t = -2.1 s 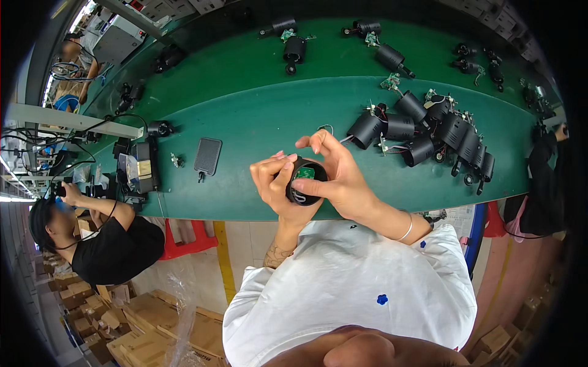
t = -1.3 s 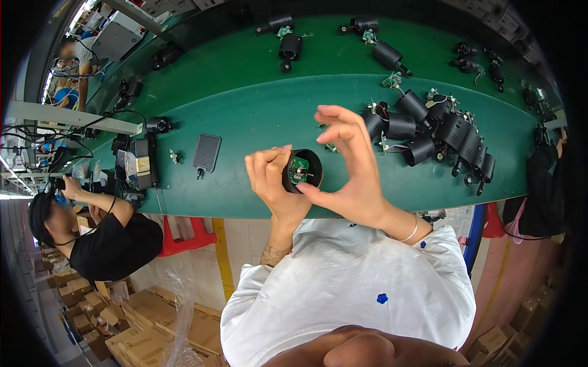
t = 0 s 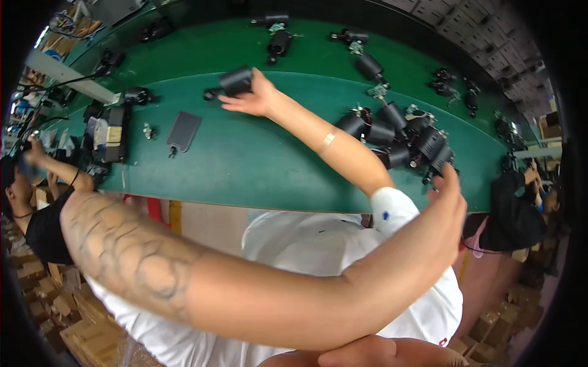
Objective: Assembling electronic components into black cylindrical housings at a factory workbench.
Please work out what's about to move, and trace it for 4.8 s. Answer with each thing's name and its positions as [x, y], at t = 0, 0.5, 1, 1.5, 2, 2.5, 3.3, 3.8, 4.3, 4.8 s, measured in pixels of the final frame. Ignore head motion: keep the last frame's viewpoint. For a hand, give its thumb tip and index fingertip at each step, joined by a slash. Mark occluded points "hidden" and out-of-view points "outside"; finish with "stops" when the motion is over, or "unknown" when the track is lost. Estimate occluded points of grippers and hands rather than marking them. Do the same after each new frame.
black cylindrical housing with wired circuit board: [236, 82] [214, 26] hidden hidden hidden hidden hidden hidden hidden hidden
black cylindrical housing with wired circuit board: [280, 43] [272, 46] [266, 105] [317, 188] [311, 189] [327, 188] [313, 182] [300, 172] [303, 178] [299, 179]
left hand: [401, 220]/[411, 203] [318, 271]/[417, 275] [267, 158]/[215, 117] [333, 217]/[324, 152] [317, 223]/[323, 154] [331, 213]/[323, 153] [327, 207]/[305, 151] [320, 185]/[307, 150] [322, 181]/[315, 154] [317, 184]/[311, 159]
right hand: [249, 67]/[231, 84] [260, 43]/[272, 25] [288, 124]/[269, 86] [336, 123]/[331, 110] [336, 142]/[340, 141] [340, 135]/[368, 141] [326, 143]/[324, 129] [320, 167]/[318, 163] [317, 182]/[310, 185] [313, 180]/[305, 182]

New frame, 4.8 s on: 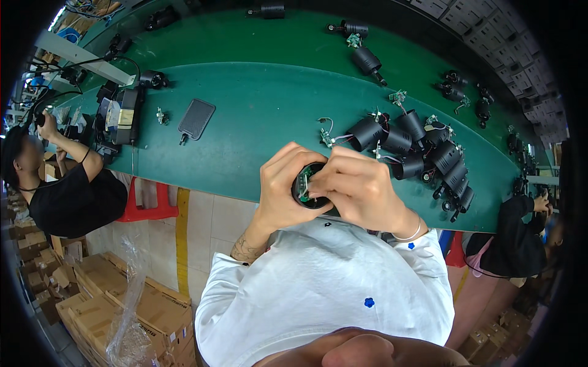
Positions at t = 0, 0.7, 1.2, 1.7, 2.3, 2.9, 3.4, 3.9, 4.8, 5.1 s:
black cylindrical housing with wired circuit board: [311, 185] [308, 185] [308, 187] [311, 170] [303, 173] [299, 177] [305, 177] [302, 173] [302, 169] [302, 168]
left hand: [329, 191]/[326, 166] [328, 193]/[308, 141] [331, 200]/[302, 141] [323, 187]/[295, 132] [324, 178]/[309, 145] [316, 174]/[298, 148] [319, 173]/[305, 151] [312, 162]/[297, 147] [318, 178]/[315, 142] [316, 180]/[321, 146]
right hand: [325, 188]/[317, 190] [312, 186]/[306, 167] [307, 197]/[296, 166] [307, 180]/[303, 146] [313, 176]/[316, 165] [293, 183]/[294, 176] [298, 185]/[299, 176] [292, 178]/[315, 150] [304, 163]/[317, 135] [307, 162]/[323, 136]

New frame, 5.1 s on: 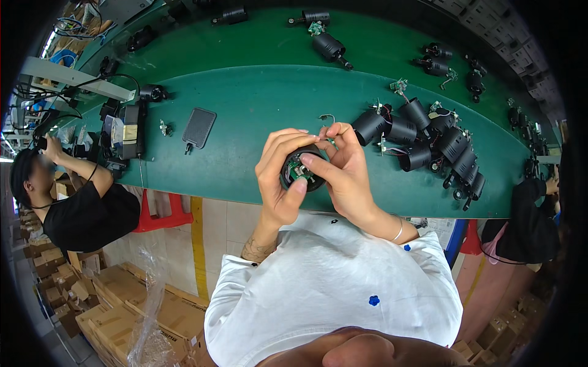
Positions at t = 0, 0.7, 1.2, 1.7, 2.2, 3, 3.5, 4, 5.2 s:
black cylindrical housing with wired circuit board: [302, 170] [284, 175] [285, 179] [319, 136] [334, 122] [299, 170] [296, 166] [352, 80] [274, 18]
black cylindrical housing with wired circuit board: [328, 47] [328, 47] [328, 47] [328, 47] [328, 47] [328, 47] [328, 47] [328, 47] [305, 155]
left hand: [316, 181]/[319, 146] [301, 177]/[305, 148] [305, 177]/[309, 154] [311, 187]/[294, 155] [317, 183]/[304, 135] [306, 181]/[311, 138] [296, 179]/[306, 141] [269, 155]/[268, 127] [310, 157]/[307, 130]
right hand: [308, 163]/[322, 135] [298, 166]/[298, 137] [300, 173]/[324, 147] [321, 150]/[355, 131] [321, 146]/[367, 144] [305, 162]/[316, 142] [309, 155]/[309, 147] [364, 83]/[344, 83] [355, 178]/[346, 179]

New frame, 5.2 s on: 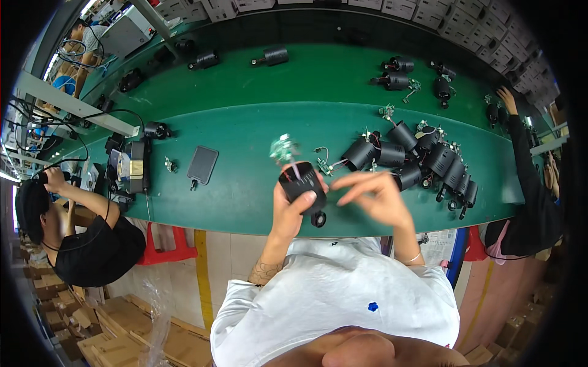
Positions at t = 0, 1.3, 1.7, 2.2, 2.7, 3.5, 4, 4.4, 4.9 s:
black cylindrical housing with wired circuit board: [302, 186] [325, 203] [315, 221] [318, 217] [317, 203] [315, 207] [316, 207] [308, 208] [309, 210]
left hand: [308, 187]/[304, 163] [333, 213]/[320, 186] [334, 246]/[340, 198] [337, 239]/[338, 186] [342, 222]/[326, 182] [337, 220]/[326, 187] [345, 218]/[331, 188] [339, 222]/[326, 185] [339, 224]/[326, 186]
right hand: [351, 203]/[342, 205] [351, 169]/[368, 171] [329, 174]/[342, 182] [341, 173]/[338, 174] [342, 182]/[346, 173] [335, 197]/[333, 195] [329, 203]/[327, 202] [332, 207]/[327, 209] [333, 192]/[341, 188]

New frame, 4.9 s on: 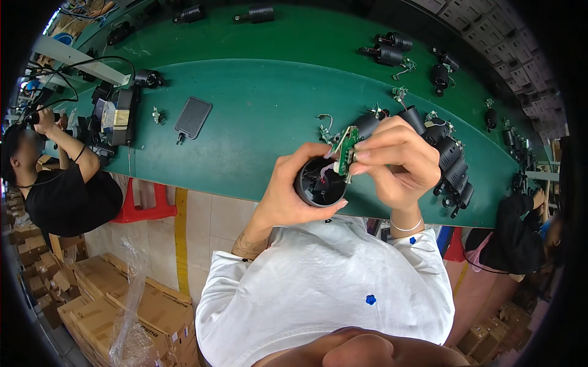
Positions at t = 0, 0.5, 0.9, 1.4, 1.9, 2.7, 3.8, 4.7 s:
black cylindrical housing with wired circuit board: [321, 182] [325, 181] [306, 182] [315, 171] [309, 176] [311, 177] [313, 174] [310, 164]
left hand: [340, 200]/[333, 156] [328, 189]/[334, 161] [322, 211]/[330, 166] [338, 190]/[316, 142] [332, 192]/[320, 161] [327, 190]/[305, 131] [298, 170]/[314, 133] [332, 176]/[300, 136]
right hand: [345, 164]/[355, 161] [347, 137]/[370, 146] [324, 131]/[330, 137] [338, 148]/[346, 137] [341, 162]/[341, 159] [326, 179]/[319, 182] [329, 179]/[322, 182] [319, 165]/[314, 167]

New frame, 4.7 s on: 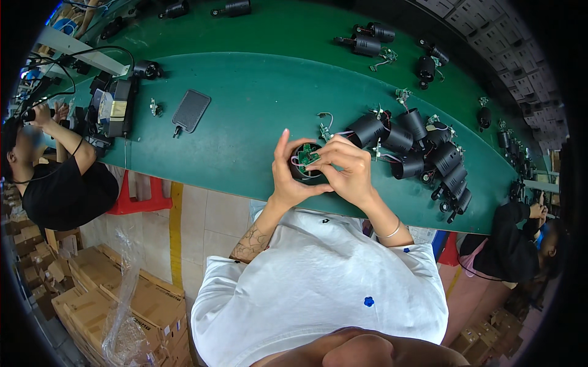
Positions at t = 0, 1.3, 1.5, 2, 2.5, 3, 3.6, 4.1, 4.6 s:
black cylindrical housing with wired circuit board: [309, 162] [320, 174] [321, 174] [319, 173] [314, 179] [313, 174] [310, 168] [305, 174] [299, 171]
left hand: [331, 176]/[299, 134] [335, 183]/[331, 155] [334, 180]/[329, 156] [330, 179]/[324, 154] [332, 182]/[306, 126] [326, 184]/[302, 122] [327, 181]/[305, 131] [324, 181]/[311, 143] [324, 176]/[299, 147]
right hand: [318, 165]/[312, 166] [334, 182]/[322, 188] [335, 181]/[325, 185] [324, 179]/[322, 177] [314, 186]/[310, 159] [312, 185]/[308, 151] [320, 170]/[327, 163] [315, 171]/[314, 164] [304, 169]/[303, 164]

